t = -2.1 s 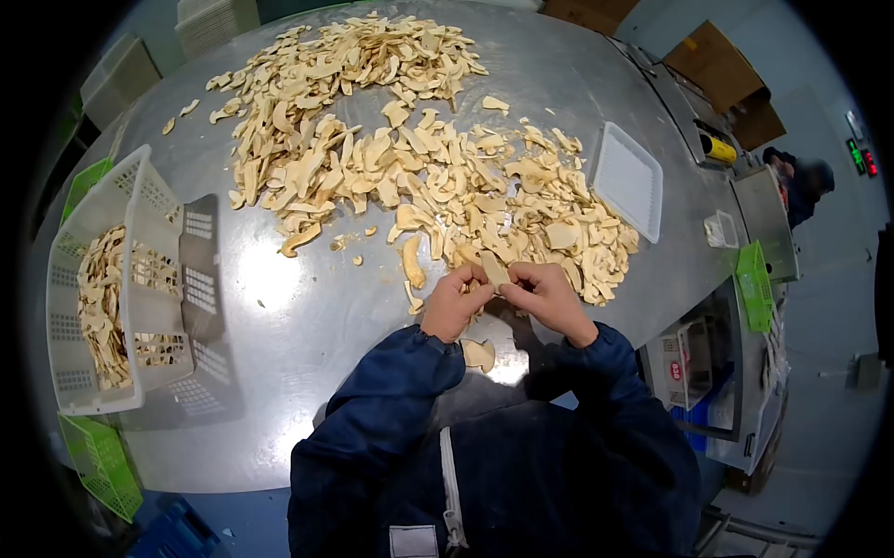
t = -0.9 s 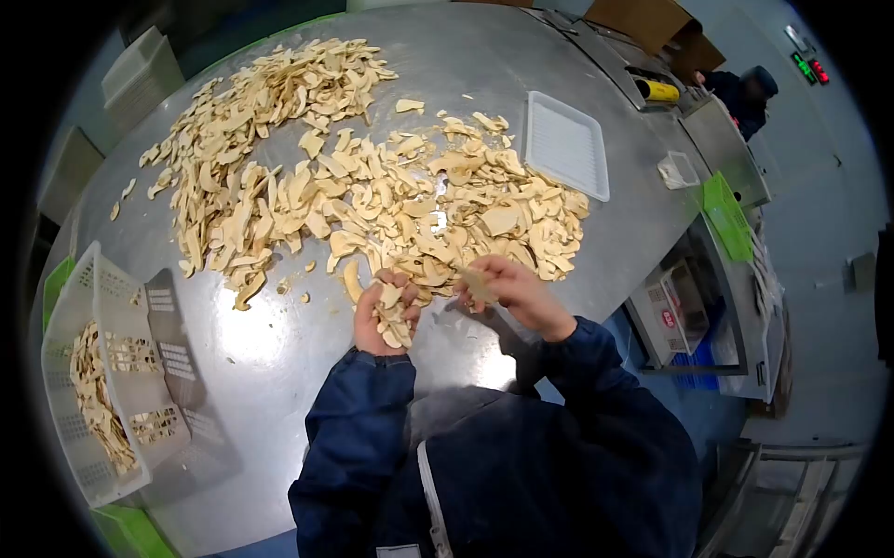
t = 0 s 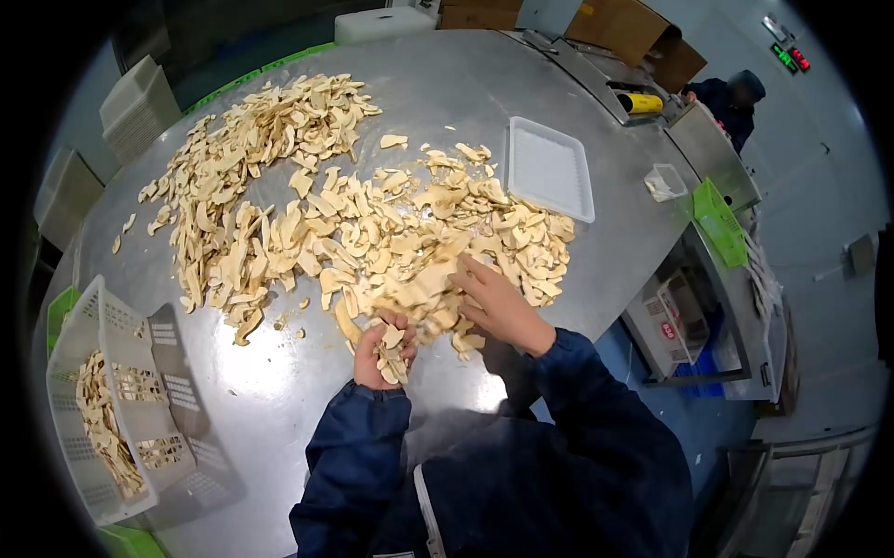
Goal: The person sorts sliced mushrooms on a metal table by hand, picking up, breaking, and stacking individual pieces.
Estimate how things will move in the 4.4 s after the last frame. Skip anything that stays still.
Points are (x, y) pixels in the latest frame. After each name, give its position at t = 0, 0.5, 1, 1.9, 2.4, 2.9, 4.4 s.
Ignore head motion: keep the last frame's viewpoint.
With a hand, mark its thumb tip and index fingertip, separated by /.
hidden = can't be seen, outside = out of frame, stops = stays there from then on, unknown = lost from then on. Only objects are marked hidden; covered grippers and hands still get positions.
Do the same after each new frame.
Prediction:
handful of small mushroom pieces: (391, 354) (392, 354) (393, 355) (409, 362) (404, 361) (398, 357) hidden
left hand: (381, 327)/(388, 322) (382, 327)/(389, 322) (379, 328)/(387, 323) (401, 334)/(423, 316) (392, 331)/(412, 311) (382, 332)/(400, 309) unknown
right hand: (466, 310)/(454, 278) (515, 236)/(512, 218) (524, 242)/(517, 238) (478, 262)/(478, 253) (548, 234)/(541, 219) (551, 237)/(551, 230) (538, 208)/(531, 195)

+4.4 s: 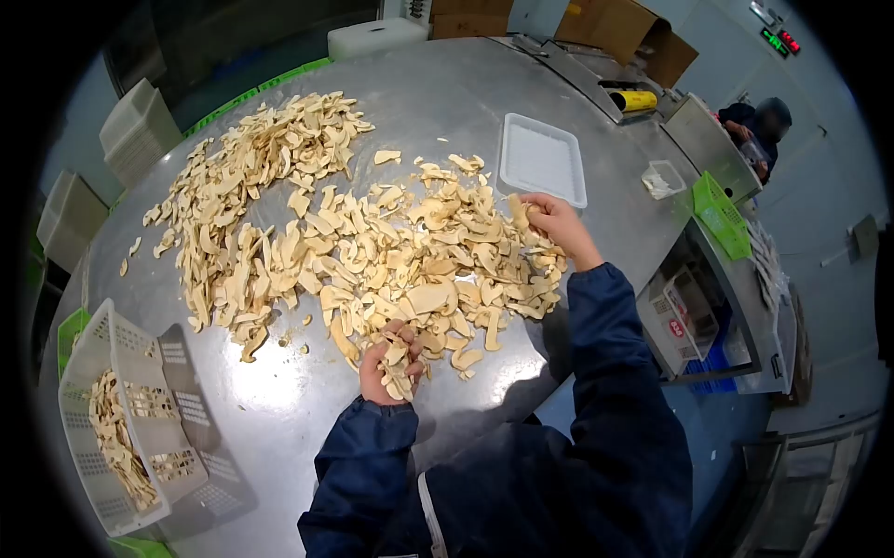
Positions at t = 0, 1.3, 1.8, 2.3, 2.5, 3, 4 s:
handful of small mushroom pieces: hidden (437, 420) (442, 420) (441, 411) (436, 407) (419, 386) hidden
right hand: (530, 215)/(522, 203) (426, 332)/(414, 312) (444, 298)/(440, 286) (503, 274)/(496, 268) (445, 293)/(426, 288) (428, 290)/(422, 298) (413, 283)/(402, 282)

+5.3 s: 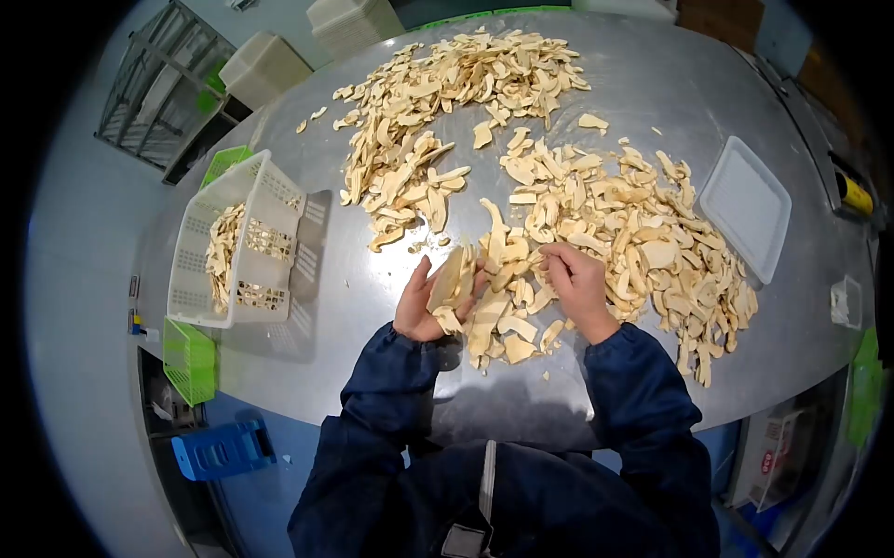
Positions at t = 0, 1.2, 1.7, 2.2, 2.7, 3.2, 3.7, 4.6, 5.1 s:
large oval mushroom slice: (446, 279) (454, 285) (433, 272) (453, 253) stops
long broad mushroom slice: (485, 322) (485, 322) (485, 322) (485, 322) (485, 322) (485, 322) (488, 315) (482, 294) (464, 291)
handful of broken mushroom slices: hidden hidden hidden (557, 286) (576, 275) (593, 264) (585, 269) (508, 304) (539, 297)
left hand: (427, 260)/(469, 251) (431, 260)/(466, 245) (432, 267)/(423, 227) (420, 259)/(430, 240) (481, 301)/(477, 301) (420, 269)/(407, 252) (484, 339)/(474, 300) (487, 320)/(484, 283) (458, 300)/(476, 300)
right hand: (555, 259)/(544, 250) (535, 267)/(542, 272) (518, 303)/(524, 290) (545, 267)/(537, 262) (539, 272)/(539, 278) (596, 234)/(581, 225) (589, 237)/(574, 229) (501, 310)/(506, 310) (532, 275)/(521, 267)

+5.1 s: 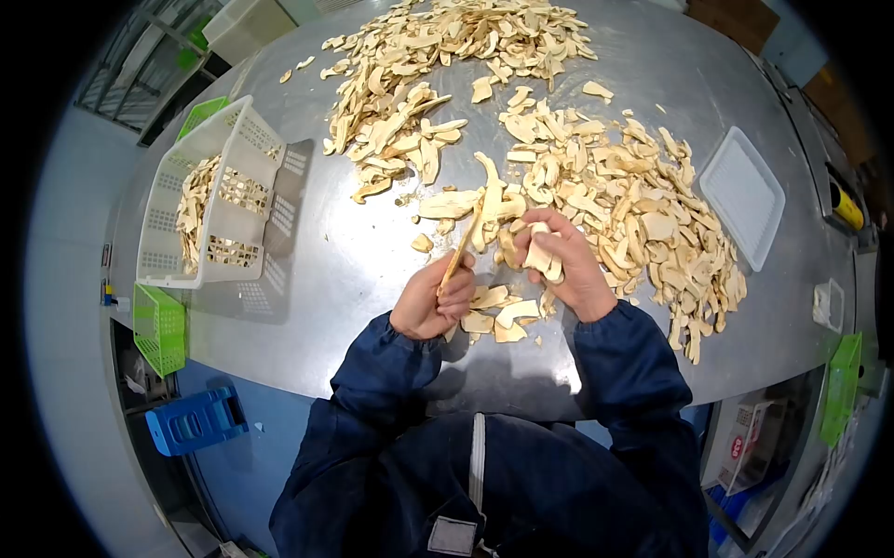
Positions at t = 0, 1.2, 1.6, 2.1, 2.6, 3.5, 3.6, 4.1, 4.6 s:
long broad mushroom slice: (462, 246) (507, 272) (510, 275) (517, 256) (537, 260) hidden hidden hidden hidden
handful of broken mushroom slices: (542, 257) hidden (533, 293) hidden hidden (494, 269) (460, 291) (388, 265) (413, 296)
left hand: (453, 256)/(474, 256) (500, 289)/(512, 295) (498, 286)/(510, 297) (502, 275)/(513, 285) (513, 274)/(526, 273) (460, 252)/(512, 256) (453, 252)/(494, 253) (365, 234)/(384, 214) (387, 251)/(425, 239)
right hand: (537, 232)/(525, 223) (508, 259)/(503, 258) (514, 260)/(507, 262) (514, 257)/(506, 251) (524, 260)/(519, 258) (529, 219)/(484, 216) (510, 230)/(475, 224) (530, 313)/(535, 302) (494, 305)/(500, 282)

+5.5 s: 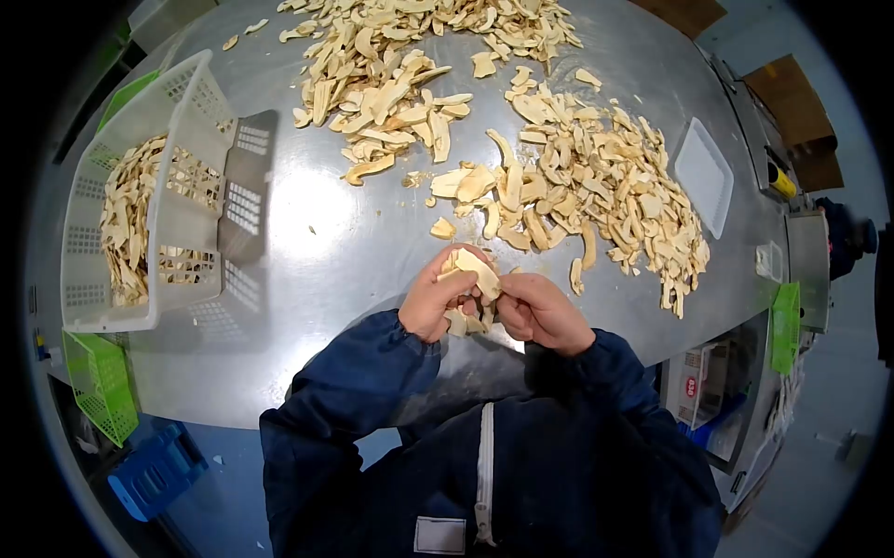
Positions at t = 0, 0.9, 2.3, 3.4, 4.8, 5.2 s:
handful of broken mushroom slices: (468, 272) (455, 267) (448, 271) (455, 273) (447, 279) (471, 286)
left hand: (474, 276)/(482, 259) (458, 259)/(465, 250) (424, 253)/(458, 236) (445, 259)/(468, 246) (437, 256)/(462, 245) (472, 279)/(494, 265)
right hand: (507, 279)/(496, 303) (537, 259)/(525, 255) (538, 300)/(535, 282) (562, 200)/(554, 212) (494, 217)/(496, 207) (505, 254)/(494, 240)

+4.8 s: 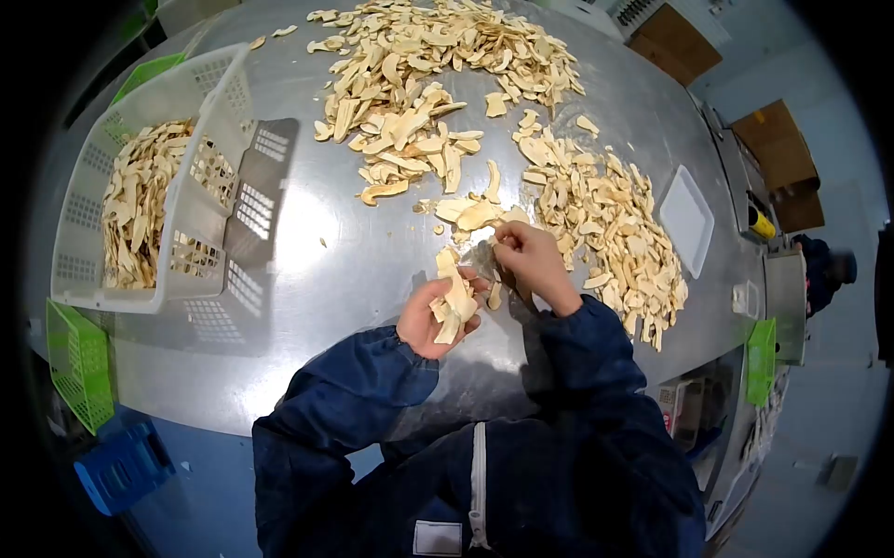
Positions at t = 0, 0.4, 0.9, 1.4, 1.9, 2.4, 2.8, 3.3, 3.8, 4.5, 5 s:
handful of broken mushroom slices: (453, 301) (475, 309) (487, 316) (471, 313) (453, 300) (439, 292) (453, 299) (453, 302) (456, 306) (470, 304) (463, 305)
small mushroom piece: hidden (502, 278) (509, 300) hidden hidden hidden hidden hidden hidden hidden hidden
thin mushroom slice: hidden hidden hidden hidden hidden hidden hidden hidden (550, 242) (497, 298) hidden
left hand: (446, 279)/(468, 272) (476, 303)/(495, 292) (490, 322)/(502, 296) (468, 305)/(491, 294) (447, 280)/(466, 270) (429, 268)/(450, 257) (438, 276)/(461, 271) (443, 278)/(465, 277) (445, 283)/(471, 279) (462, 294)/(479, 278) (458, 292)/(481, 284)
right hand: (498, 248)/(500, 239) (508, 282)/(499, 269) (523, 301)/(526, 306) (529, 247)/(539, 240) (536, 241)/(537, 241) (500, 273)/(515, 250) (569, 267)/(567, 245) (596, 252)/(599, 235) (559, 260)/(553, 263) (507, 323)/(515, 325) (540, 288)/(535, 294)

